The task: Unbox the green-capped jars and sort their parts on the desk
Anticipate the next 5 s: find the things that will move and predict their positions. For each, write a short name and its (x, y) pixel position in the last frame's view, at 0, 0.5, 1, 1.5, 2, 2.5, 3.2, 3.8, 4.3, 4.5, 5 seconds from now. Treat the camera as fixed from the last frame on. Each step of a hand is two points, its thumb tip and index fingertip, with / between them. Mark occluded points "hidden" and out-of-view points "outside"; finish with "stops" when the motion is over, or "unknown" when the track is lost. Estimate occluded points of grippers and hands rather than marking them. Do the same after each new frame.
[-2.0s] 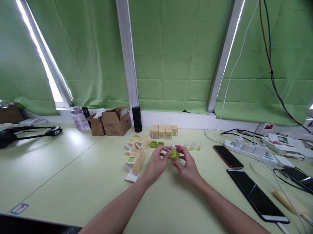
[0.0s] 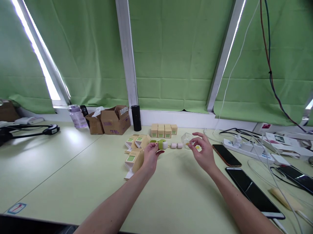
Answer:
green jar cap: (162, 144) (161, 145) (161, 145) (162, 146) (166, 150) (174, 148) (182, 145) (179, 147) (173, 150) stops
clear plastic jar: (187, 140) (198, 149) (198, 149) (198, 148) (200, 150) stops
white jar insert: (165, 145) (165, 145) (165, 145) (166, 146) (170, 151) (178, 149) hidden hidden (176, 151) stops
small yellow clip: (157, 144) hidden hidden hidden hidden (169, 147) (179, 143) (173, 146) hidden hidden hidden
left hand: (160, 143)/(158, 146) (160, 144)/(158, 146) (160, 144)/(158, 146) (162, 145)/(159, 147) (167, 148)/(164, 152) (165, 143)/(165, 152) (166, 144)/(165, 153) (167, 145)/(165, 151) (172, 152)/(171, 146) (175, 154)/(173, 146) (174, 152)/(175, 146)
right hand: (190, 144)/(190, 144) (204, 151)/(203, 152) (204, 153)/(203, 154) (201, 147)/(199, 142) (179, 156)/(171, 148) (179, 152)/(177, 145) (186, 146)/(182, 147) (183, 148)/(179, 147) (177, 154)/(175, 147) stops

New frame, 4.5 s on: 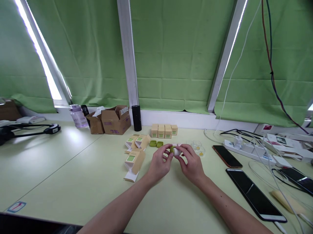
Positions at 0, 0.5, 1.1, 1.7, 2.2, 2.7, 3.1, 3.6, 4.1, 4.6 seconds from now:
green jar cap: (172, 150) (173, 151) (172, 152) (172, 152) (172, 153) (172, 150) (167, 147) stops
white jar insert: (177, 152) (176, 153) (176, 154) (175, 152) (177, 152) (184, 145) (184, 146) (184, 147) (182, 148) (181, 150)
left hand: (175, 154)/(174, 146) (175, 153)/(175, 147) (173, 155)/(175, 148) (172, 153)/(176, 148) (176, 158)/(176, 147) (175, 153)/(172, 144) (170, 149)/(167, 140) stops
right hand: (179, 155)/(175, 147) (178, 156)/(175, 146) (178, 157)/(173, 148) (178, 156)/(173, 148) (178, 155)/(175, 149) (187, 144)/(183, 143) (188, 145)/(183, 141) (182, 149)/(187, 141) (187, 151)/(181, 146) (187, 153)/(180, 149)

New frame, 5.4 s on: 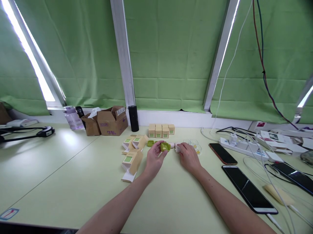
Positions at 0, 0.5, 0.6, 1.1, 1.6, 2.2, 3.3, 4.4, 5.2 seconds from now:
green jar cap: (165, 147) (168, 148) (169, 148) (174, 152) stops
small yellow clip: hidden hidden hidden hidden (179, 154) (172, 152) (171, 151) (170, 156) hidden
left hand: (169, 151)/(164, 142) (171, 153)/(166, 144) (172, 153)/(166, 145) (178, 158)/(170, 151) (173, 153)/(169, 148) (169, 153)/(170, 148) (170, 154)/(171, 152) (170, 156)/(170, 157) (170, 154)/(170, 146)
right hand: (184, 153)/(177, 147) (175, 155)/(175, 146) (172, 156)/(174, 146) (174, 156)/(176, 148) (176, 157)/(177, 147) (174, 157)/(175, 148) (174, 158)/(174, 147) (173, 160)/(172, 150) (173, 156)/(170, 146)

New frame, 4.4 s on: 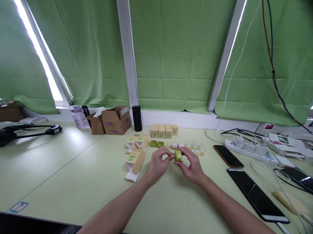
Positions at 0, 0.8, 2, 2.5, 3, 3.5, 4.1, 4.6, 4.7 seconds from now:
green jar cap: (178, 155) (177, 153) (176, 155) (176, 156) (177, 155) (176, 154) (176, 153) (169, 147) (167, 144)
left hand: (173, 156)/(173, 157) (174, 154)/(173, 147) (175, 159)/(178, 149) (175, 159)/(179, 150) (174, 158)/(178, 149) (174, 157)/(177, 148) (173, 157)/(177, 148) (167, 151)/(168, 142) (165, 149)/(165, 140)
right hand: (176, 161)/(176, 151) (177, 156)/(174, 146) (181, 155)/(176, 155) (181, 154)/(177, 157) stops

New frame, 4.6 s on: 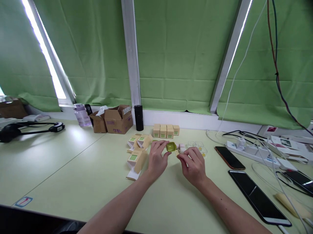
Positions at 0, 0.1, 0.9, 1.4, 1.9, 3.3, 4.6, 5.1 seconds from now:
green jar cap: (171, 147) (169, 144) (162, 140) (162, 140) (163, 141) hidden (162, 150) (161, 150)
small yellow clip: (177, 153) (177, 153) (169, 149) stops
left hand: (168, 151)/(170, 142) (167, 149)/(167, 140) (163, 144)/(159, 136) (163, 142)/(159, 136) (161, 140)/(164, 145) unknown
right hand: (182, 156)/(179, 158) (182, 155)/(178, 158) (172, 150)/(170, 152) (174, 153)/(172, 154) (177, 164)/(174, 165) (170, 165)/(167, 159) (170, 164)/(169, 160) (180, 152)/(177, 150)

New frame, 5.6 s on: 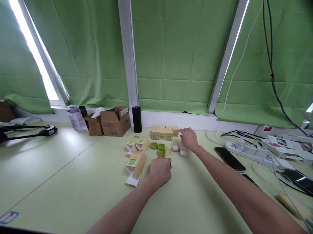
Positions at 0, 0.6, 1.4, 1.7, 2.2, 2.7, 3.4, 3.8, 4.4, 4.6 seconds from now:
small tan box with green label: (176, 131) (175, 131) (179, 144) (179, 163) (178, 164) (179, 163) (178, 162) (178, 162) (177, 157) (180, 155)
left hand: (168, 167)/(169, 169) (169, 167)/(169, 168) (165, 152)/(168, 150) (165, 154)/(169, 149) (167, 161)/(174, 155) (167, 161)/(172, 158) (173, 167)/(173, 152) (174, 168)/(174, 154) (175, 163)/(174, 151) (174, 160)/(177, 153)
right hand: (183, 136)/(179, 132) (179, 135)/(176, 128) (180, 147)/(182, 137) (180, 168)/(179, 153) (185, 171)/(181, 154) (187, 165)/(185, 155) (188, 160)/(186, 153) (185, 159)/(184, 158) (185, 155)/(184, 158) (189, 157)/(187, 153)

